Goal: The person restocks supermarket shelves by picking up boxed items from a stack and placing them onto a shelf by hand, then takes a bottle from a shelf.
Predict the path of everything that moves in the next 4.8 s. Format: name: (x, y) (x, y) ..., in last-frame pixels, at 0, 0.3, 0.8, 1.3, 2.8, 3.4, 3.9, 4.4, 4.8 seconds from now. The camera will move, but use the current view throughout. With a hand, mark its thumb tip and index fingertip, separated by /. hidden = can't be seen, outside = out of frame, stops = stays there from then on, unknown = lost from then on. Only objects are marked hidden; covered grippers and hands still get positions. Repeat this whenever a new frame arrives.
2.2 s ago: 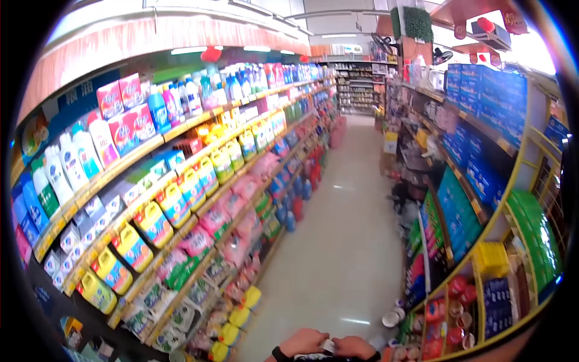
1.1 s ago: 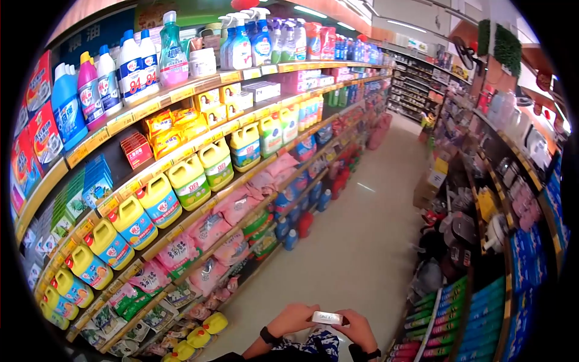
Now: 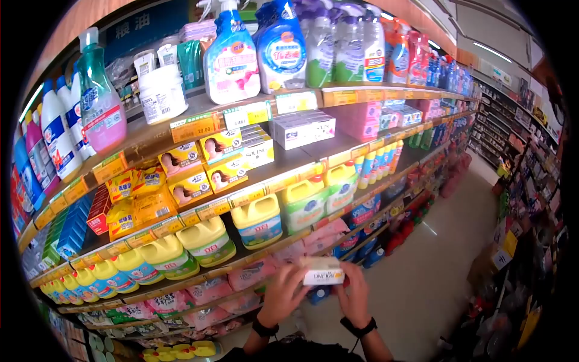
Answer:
white Soling soap box: (322, 271) (286, 190) (263, 161) (262, 163) hidden hidden hidden hidden hidden
left hand: (309, 285)/(307, 267) (272, 214)/(260, 203) (275, 185)/(266, 166) (275, 181)/(264, 167) outside unknown
right hand: (337, 284)/(342, 267) (307, 200)/(309, 181) (276, 159)/(276, 145) (274, 160)/(274, 153) outside unknown

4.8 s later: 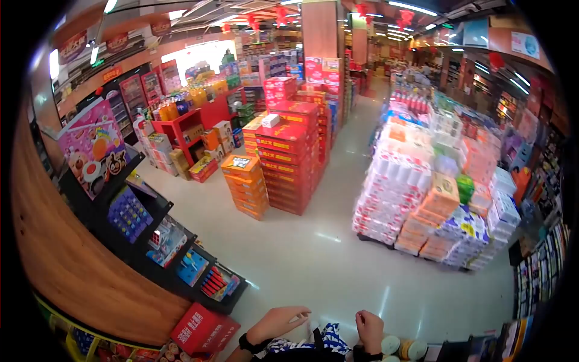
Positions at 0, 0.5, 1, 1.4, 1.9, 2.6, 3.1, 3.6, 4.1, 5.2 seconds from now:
white Soling soap box: (268, 123) (268, 123) (268, 123) (268, 123) (268, 123) (267, 125) (276, 141) (275, 178) (281, 229) outside
left hand: (306, 320)/(307, 313) (283, 231)/(284, 229) (271, 158)/(272, 157) (267, 141)/(267, 142) (262, 125)/(259, 122) (263, 123)/(262, 119) (270, 139)/(274, 137) (271, 168)/(276, 169) (285, 223)/(290, 230) outside
right hand: (357, 316)/(358, 316) (310, 211)/(310, 210) (292, 167)/(292, 167) (284, 147)/(284, 146) (269, 127)/(270, 128) (266, 123)/(268, 122) (274, 136)/(275, 138) (270, 176)/(275, 178) (273, 221)/(277, 228) outside

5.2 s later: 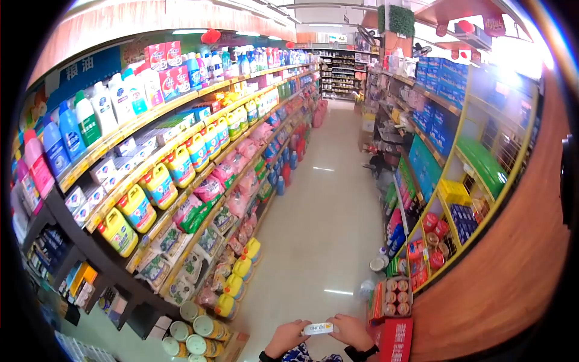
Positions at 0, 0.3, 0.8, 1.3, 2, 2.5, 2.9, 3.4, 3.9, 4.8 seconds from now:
white Soling soap box: (318, 329) (322, 276) (315, 192) (309, 132) (281, 100) (256, 88) (253, 87) stops
left hand: (310, 335)/(310, 325) (314, 279)/(315, 272) (309, 194)/(309, 188) (305, 136)/(304, 130) (279, 106)/(278, 100) (256, 93)/(255, 88) (254, 89)/(251, 85) stops
right hand: (328, 333)/(328, 323) (329, 279)/(330, 271) (321, 193)/(321, 187) (314, 136)/(313, 130) (288, 104)/(285, 98) (262, 89)/(260, 85) (258, 87)/(255, 82) stops

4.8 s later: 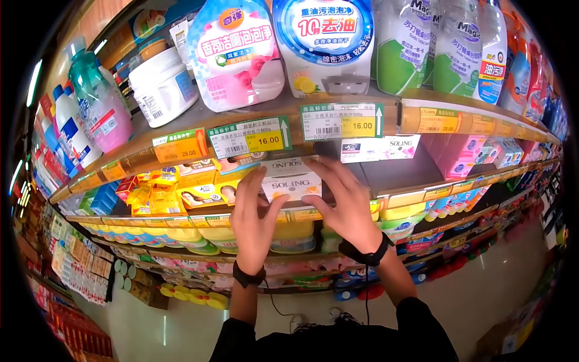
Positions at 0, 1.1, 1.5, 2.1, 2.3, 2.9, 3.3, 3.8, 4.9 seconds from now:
white Soling soap box: (291, 183) (290, 188) (298, 186) (317, 149) hidden hidden hidden hidden hidden
left hand: (284, 198)/(263, 172) (283, 202)/(265, 172) (272, 187)/(263, 165) (292, 193)/(289, 171) (293, 192)/(293, 175) (291, 195)/(294, 178) (291, 196)/(295, 178) (264, 261)/(265, 245) (115, 338)/(115, 335)
right hand: (309, 198)/(310, 164) (317, 199)/(311, 171) (320, 195)/(319, 172) (336, 141)/(342, 135) (324, 120)/(323, 109) (302, 93)/(304, 83) (298, 98)/(300, 87) (333, 185)/(336, 156) (121, 316)/(120, 313)

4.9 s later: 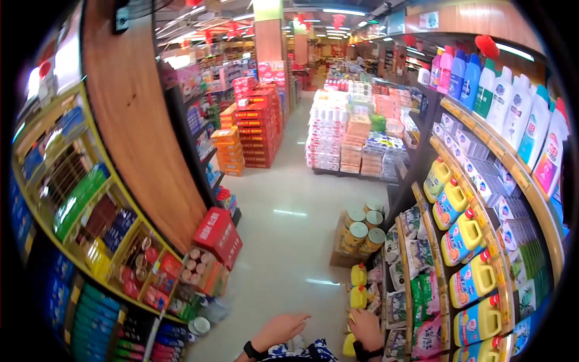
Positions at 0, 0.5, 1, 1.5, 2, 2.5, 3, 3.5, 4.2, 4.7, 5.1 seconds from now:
white Soling soap box: hidden hidden (242, 103) (242, 103) (242, 103) (242, 103) (242, 103) (242, 103) (243, 105) (245, 109) (255, 110)
left hand: (305, 326)/(308, 319) (298, 218)/(300, 216) (299, 166)/(302, 166) (284, 132)/(284, 132) (262, 120)/(262, 119) (255, 110)/(255, 111) (243, 103)/(243, 103) (240, 102)/(238, 100) (240, 104)/(239, 103) (243, 107)/(243, 105) (253, 109)/(254, 107)
right hand: (348, 321)/(351, 316) (325, 221)/(327, 219) (324, 197)/(326, 197) (302, 133)/(302, 132) (277, 121)/(277, 121) (268, 115)/(270, 116) (251, 105)/(252, 105) (248, 102)/(249, 101) (244, 101)/(245, 100) (246, 106)/(247, 104) (257, 105)/(257, 104)

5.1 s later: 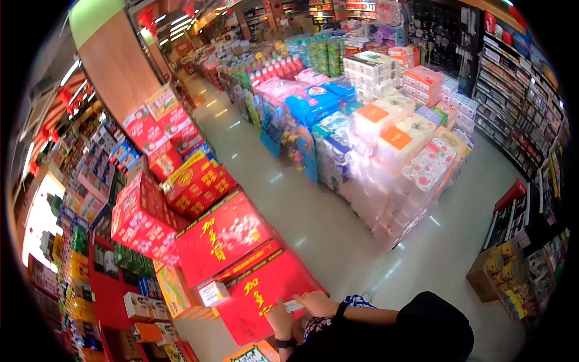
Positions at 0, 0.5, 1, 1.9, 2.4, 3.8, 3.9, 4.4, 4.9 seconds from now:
white Soling soap box: (293, 306) (401, 270) (450, 293) (504, 324) hidden hidden hidden hidden hidden
left hand: (289, 311)/(279, 302) (405, 276)/(396, 268) (452, 288)/(454, 282) (508, 318)/(507, 320) unknown
right hand: (302, 304)/(296, 298) (412, 268)/(411, 262) (455, 295)/(456, 294) (506, 327)/(506, 329) unknown

